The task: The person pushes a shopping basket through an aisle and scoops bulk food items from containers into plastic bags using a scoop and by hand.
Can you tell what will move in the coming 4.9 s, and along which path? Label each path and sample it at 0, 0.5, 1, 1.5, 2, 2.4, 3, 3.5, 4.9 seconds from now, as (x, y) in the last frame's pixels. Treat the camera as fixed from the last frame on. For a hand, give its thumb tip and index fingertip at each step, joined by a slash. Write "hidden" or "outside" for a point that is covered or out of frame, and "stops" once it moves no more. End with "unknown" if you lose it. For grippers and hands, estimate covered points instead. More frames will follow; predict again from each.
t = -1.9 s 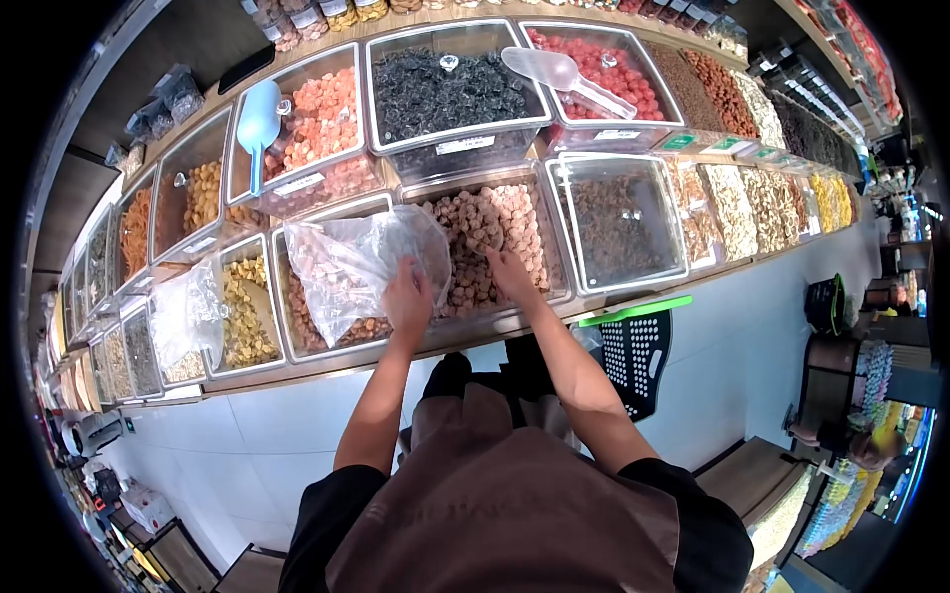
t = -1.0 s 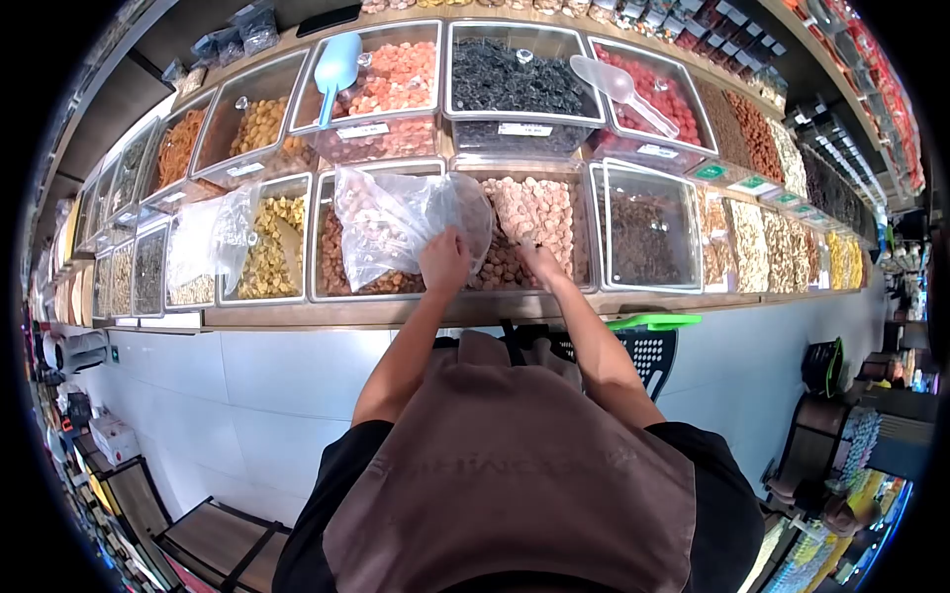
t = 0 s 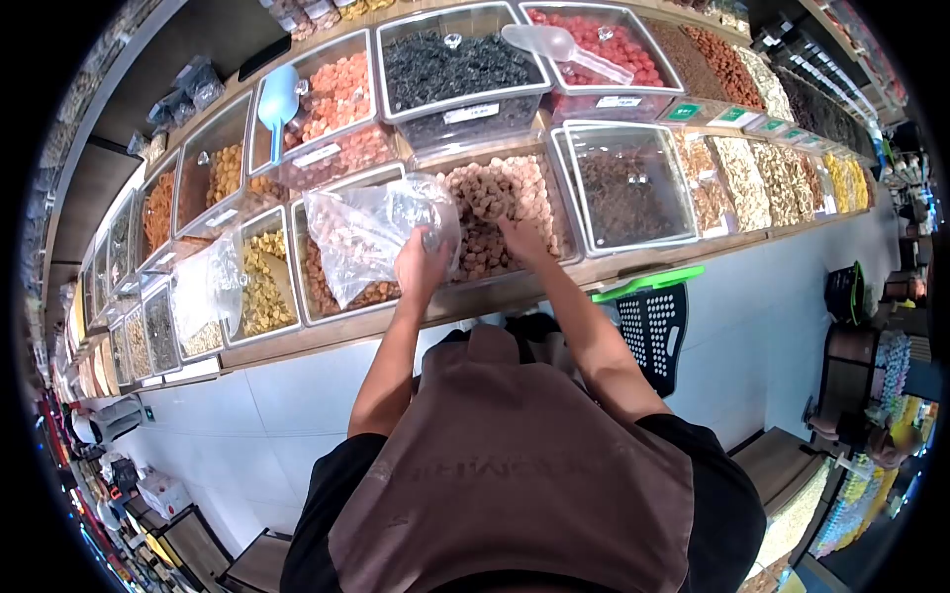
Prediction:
clear plastic bag of dried plums: (378, 234) (382, 229) (382, 229) (378, 233) (352, 242) (330, 252) (341, 240) (365, 239) (379, 231)
clear plastic scoop: (491, 199) (497, 205) (492, 198) (482, 205) (500, 190) (415, 220) (451, 191) (467, 229) (482, 205)
left hand: (442, 244)/(427, 232) (442, 254)/(436, 248) (440, 253)/(435, 249) (437, 252)/(432, 244) (379, 213)/(371, 210) (371, 220)/(359, 213) (339, 245)/(335, 241) (373, 272)/(379, 266) (424, 248)/(424, 252)
right hand: (502, 217)/(512, 241) (501, 217)/(509, 243) (501, 217)/(513, 240) (496, 219)/(513, 239) (536, 203)/(563, 236) (433, 220)/(476, 234) (497, 205)/(524, 225) (480, 238)/(493, 247) (502, 213)/(519, 223)

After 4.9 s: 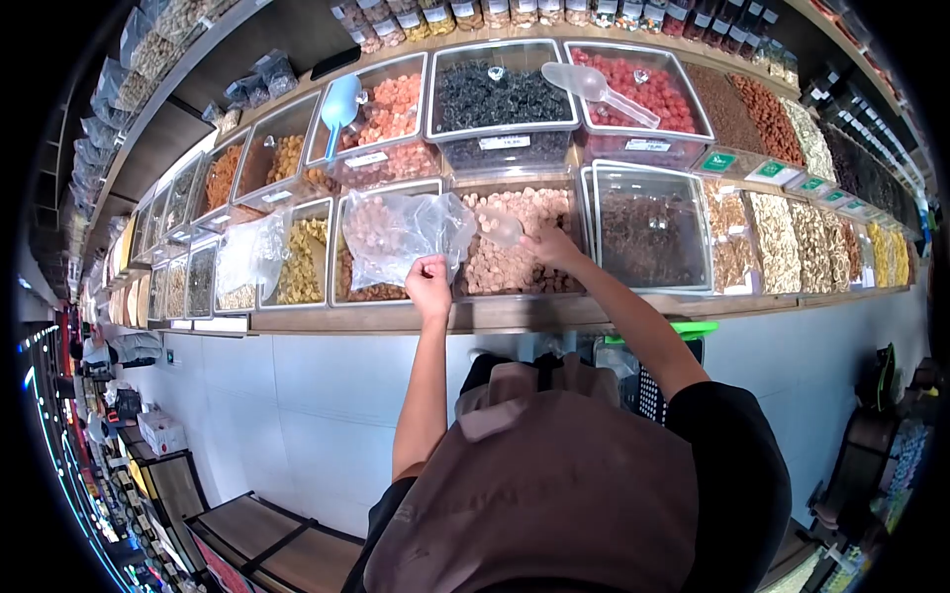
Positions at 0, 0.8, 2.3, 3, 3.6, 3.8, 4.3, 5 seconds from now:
clear plastic bag of dried plums: (404, 234) (381, 223) (423, 233) (434, 234) (436, 235) (436, 236) (429, 232) (422, 219)
clear plastic scoop: (505, 228) hidden hidden hidden hidden hidden hidden (531, 244)
left hand: (441, 257)/(441, 260) (379, 194)/(380, 197) (428, 374)/(429, 368) (407, 419)/(400, 405) (401, 433)/(399, 432) (402, 432)/(398, 429) (419, 319)/(416, 299) (428, 246)/(413, 227)
right hand: (520, 238)/(536, 251) (427, 232)/(437, 222) (526, 260)/(552, 255) (526, 260)/(544, 262) (529, 262)/(545, 264) (529, 260)/(545, 264) (524, 254)/(545, 262) (517, 388)/(521, 377)

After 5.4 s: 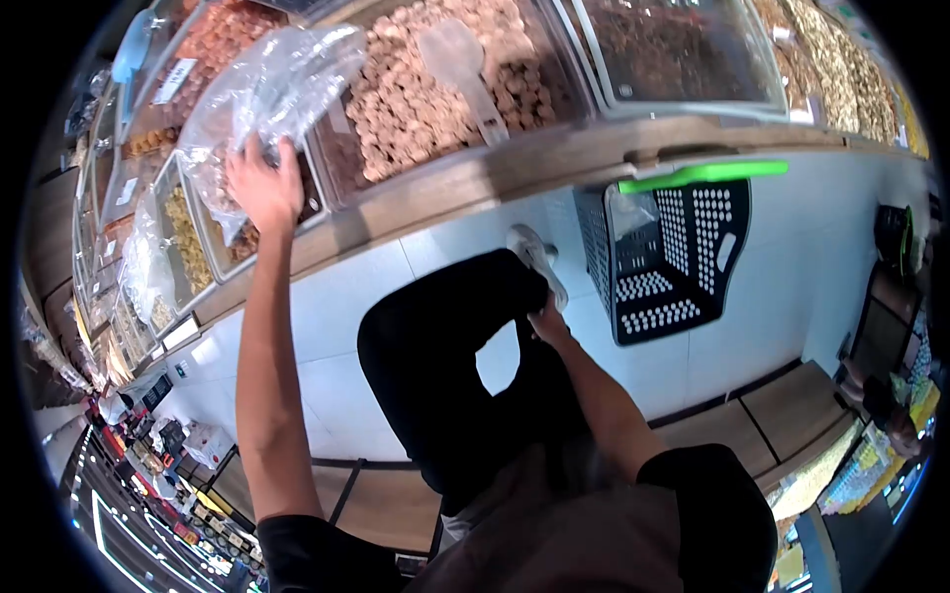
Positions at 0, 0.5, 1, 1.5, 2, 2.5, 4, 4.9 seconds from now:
clear plastic bag of dried plums: (264, 111) (261, 109) (249, 137) (260, 121) (65, 234) (255, 514) (664, 302) (688, 293)
right hand: (530, 316)/(547, 287) (538, 324)/(546, 307) (486, 355)/(491, 344) (536, 343)/(544, 343) (507, 322)/(518, 316) (277, 472)/(251, 419) (668, 327)/(668, 325) (633, 360)/(631, 362)

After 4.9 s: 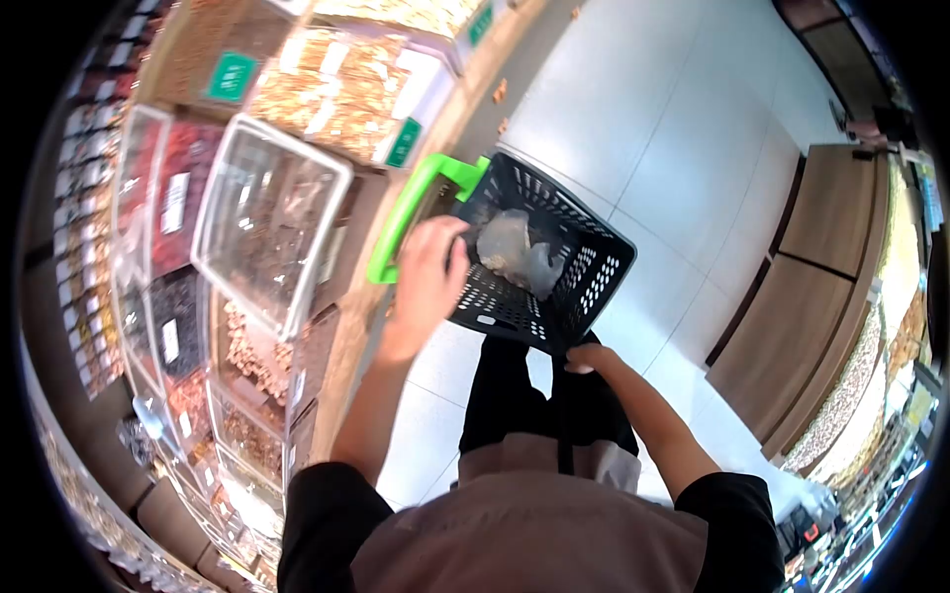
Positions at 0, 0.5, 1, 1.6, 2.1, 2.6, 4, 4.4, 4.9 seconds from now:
clear plastic scoop: (262, 344) (262, 344) (262, 344) (262, 344) (262, 344) (262, 344) (241, 334) (259, 358) (259, 358)
black shopping basket with green handle: (531, 252) (526, 255) (573, 255) (576, 316) (538, 374) (472, 476) (330, 548) stops
left hand: (464, 245)/(464, 229) (404, 237)/(386, 237) (497, 354)/(469, 346) (593, 462)/(572, 454) (595, 482)/(585, 477) (540, 523)/(533, 517) (348, 506)/(338, 508) (245, 462)/(235, 455) (247, 440)/(238, 431)
right hand: (568, 366)/(575, 365) (571, 380)/(573, 376) (624, 361)/(631, 343) (607, 433)/(608, 416) (622, 452)/(621, 443) (541, 507)/(539, 502) (246, 365)/(246, 353) (220, 374)/(210, 361) (234, 236)/(249, 219)

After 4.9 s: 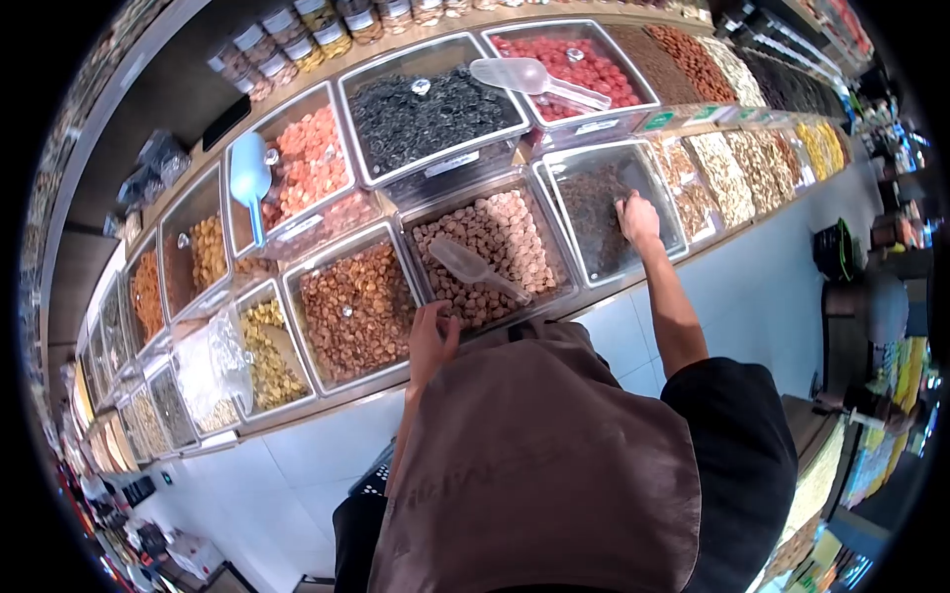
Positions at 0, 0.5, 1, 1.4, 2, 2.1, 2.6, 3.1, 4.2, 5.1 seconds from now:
black shopping basket with green handle: (374, 474) (374, 474) (374, 474) (374, 474) (434, 503) (437, 505) (491, 521) (575, 494) (662, 467) (596, 433)
clear bin lid with knob: (613, 208) (511, 251) (485, 253) stops
left hand: (454, 320)/(446, 304) (489, 321)/(458, 290) (485, 331)/(453, 300) (428, 394)/(387, 388) (432, 493)/(444, 496) (434, 487)/(438, 491) (521, 499)/(520, 508) (608, 506)/(596, 503) (652, 521)/(645, 518) (567, 534)/(551, 527)
right hand: (618, 199)/(631, 204) (518, 244)/(529, 248) (479, 253)/(489, 253) (482, 254)/(495, 257) (511, 385)/(522, 371) (523, 387)/(534, 374) (584, 482)/(583, 464) (623, 504)/(612, 500) (660, 514)/(661, 507) (549, 469)/(559, 469)

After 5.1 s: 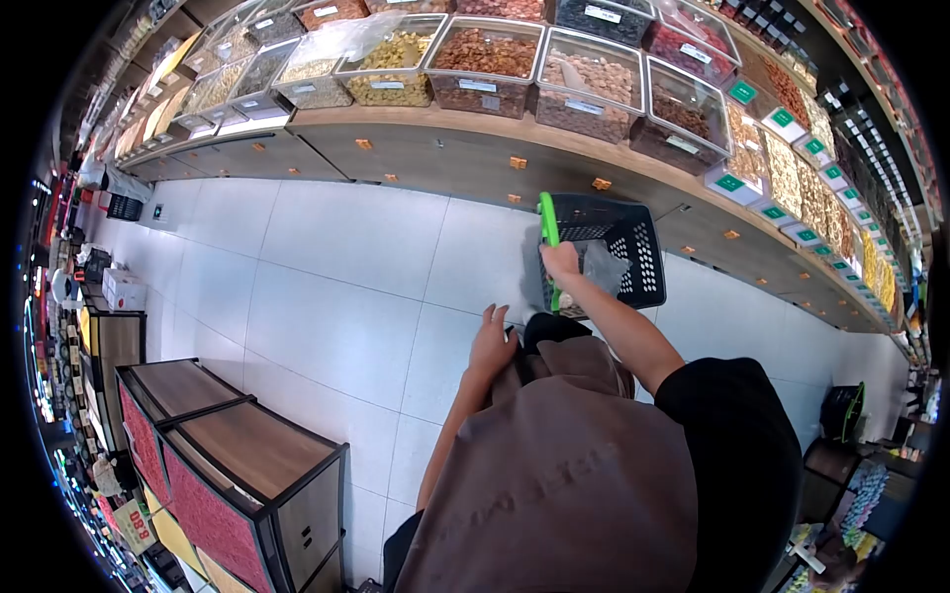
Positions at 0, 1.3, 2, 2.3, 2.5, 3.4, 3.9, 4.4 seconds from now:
black shopping basket with green handle: (601, 255) (591, 191) stops
clear bin lid with knob: (487, 49) (485, 46) (556, 45) (594, 68) (598, 68) (591, 55) stops
left hand: (512, 332)/(504, 305) (364, 191)/(366, 195) (431, 47)/(430, 34) (437, 47)/(433, 31) (433, 46)/(431, 32) stops
right hand: (542, 246)/(549, 261) (481, 39)/(495, 31) (561, 38)/(572, 29) (599, 68)/(605, 58) (602, 68)/(609, 60) (594, 51)/(604, 55) outside outside

